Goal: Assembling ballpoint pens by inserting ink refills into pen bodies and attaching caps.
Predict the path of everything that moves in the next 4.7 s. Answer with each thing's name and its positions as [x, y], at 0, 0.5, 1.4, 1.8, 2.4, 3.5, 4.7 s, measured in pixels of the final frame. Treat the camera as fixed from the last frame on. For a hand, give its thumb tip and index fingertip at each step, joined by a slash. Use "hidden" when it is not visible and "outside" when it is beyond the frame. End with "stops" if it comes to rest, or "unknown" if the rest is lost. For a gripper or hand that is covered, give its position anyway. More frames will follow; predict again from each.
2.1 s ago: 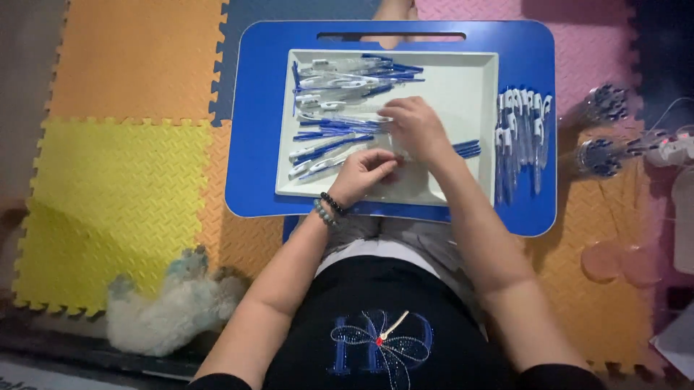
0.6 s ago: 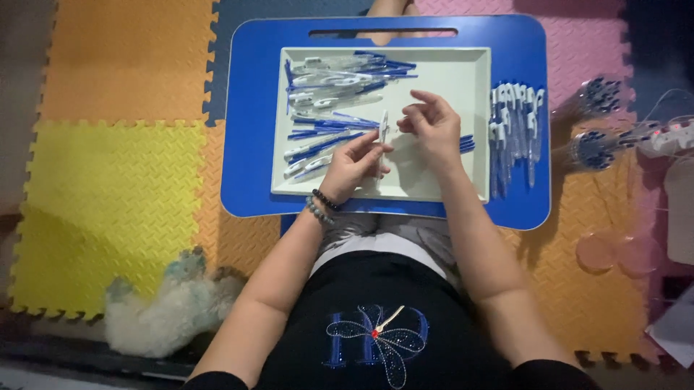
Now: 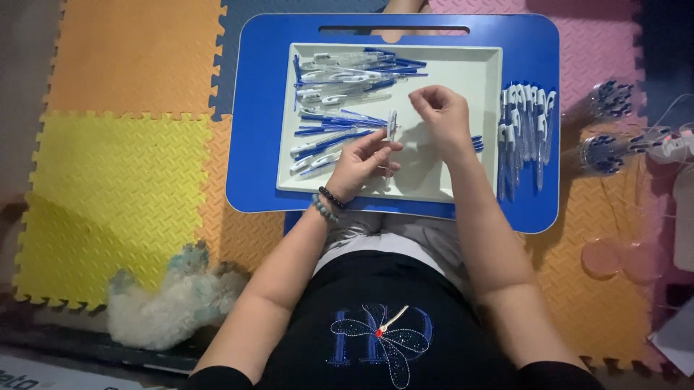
thin blue ink refill: hidden hidden hidden hidden [427, 87] [407, 109] hidden
right hand: [412, 96]/[414, 98] [402, 98]/[407, 98] [375, 115]/[374, 111] [379, 117]/[385, 115] [425, 93]/[444, 60] [410, 105]/[411, 87] [466, 124]/[465, 122]

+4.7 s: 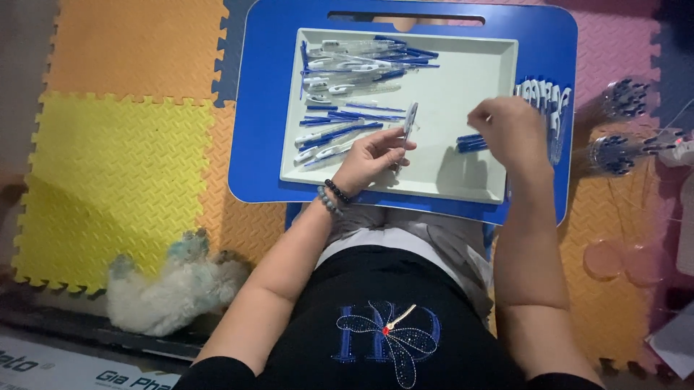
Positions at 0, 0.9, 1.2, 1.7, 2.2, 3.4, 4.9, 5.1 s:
blue pen plunger cap: hidden [413, 142] [406, 137] [408, 127] [425, 88] [423, 80] [425, 84] [428, 85]
left hand: [402, 151]/[405, 126] [401, 148]/[399, 136] [401, 150]/[402, 140] [403, 149]/[405, 136] [400, 156]/[406, 134] [398, 150]/[404, 125] stops
right hand: [477, 117]/[477, 115] [415, 145]/[416, 136] [410, 136]/[416, 130] [412, 128]/[412, 118] [427, 83]/[439, 69] [426, 75]/[429, 58] [428, 82]/[431, 71] [428, 83]/[434, 72]

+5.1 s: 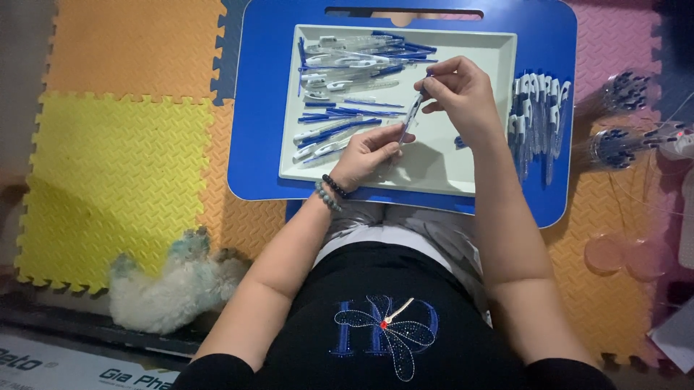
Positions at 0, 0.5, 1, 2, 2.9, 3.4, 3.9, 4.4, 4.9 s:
blue pen plunger cap: [426, 83] [429, 78] [416, 85] [406, 91] [418, 94] [418, 94] [421, 97] stops
right hand: [426, 81]/[433, 71] [429, 73]/[436, 59] [419, 82]/[416, 68] [409, 88]/[404, 77] [411, 90]/[422, 76] [414, 93]/[417, 78] [417, 91]/[423, 79] [422, 88]/[432, 78] [417, 97]/[423, 85]

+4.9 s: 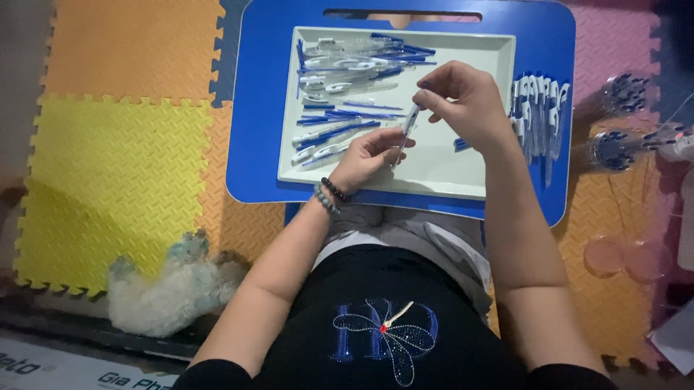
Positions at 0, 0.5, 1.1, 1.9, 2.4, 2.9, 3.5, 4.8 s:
clear pen body with white clip: [406, 132] [407, 127] [408, 126] [408, 124] [409, 122] [513, 116] [552, 147] [537, 155]
blue pen plunger cap: [420, 101] [422, 96] [424, 95] [424, 94] [423, 92] hidden hidden [536, 117]
left hand: [397, 154]/[404, 132] [395, 153]/[404, 130] [396, 151]/[404, 129] [396, 148]/[404, 127] [397, 149]/[404, 127] [399, 152]/[408, 135] [399, 152]/[408, 136] [404, 164]/[409, 158]
right hand: [417, 98]/[422, 86] [424, 89]/[430, 83] [428, 92]/[430, 85] [426, 94]/[426, 89] [430, 93]/[428, 84] [508, 97]/[520, 75] [549, 128]/[556, 115] [386, 111]/[388, 110]

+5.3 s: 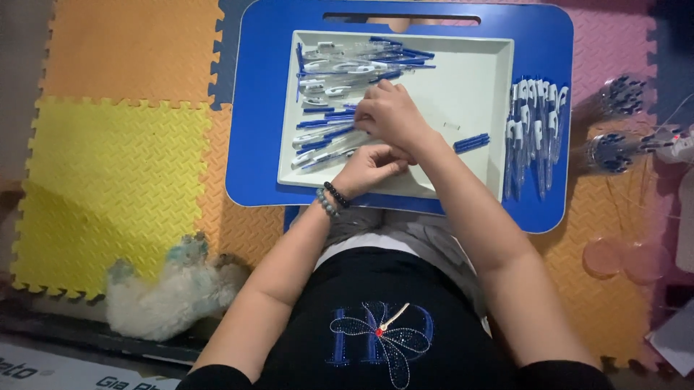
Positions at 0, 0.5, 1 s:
clear pen body with white clip: [326, 132] [373, 125] [385, 121]
left hand: [408, 166]/[412, 160] [393, 138]/[394, 113] [393, 138]/[399, 124]
right hand: [359, 125]/[361, 118] [414, 143]/[416, 140] [450, 121]/[452, 120]

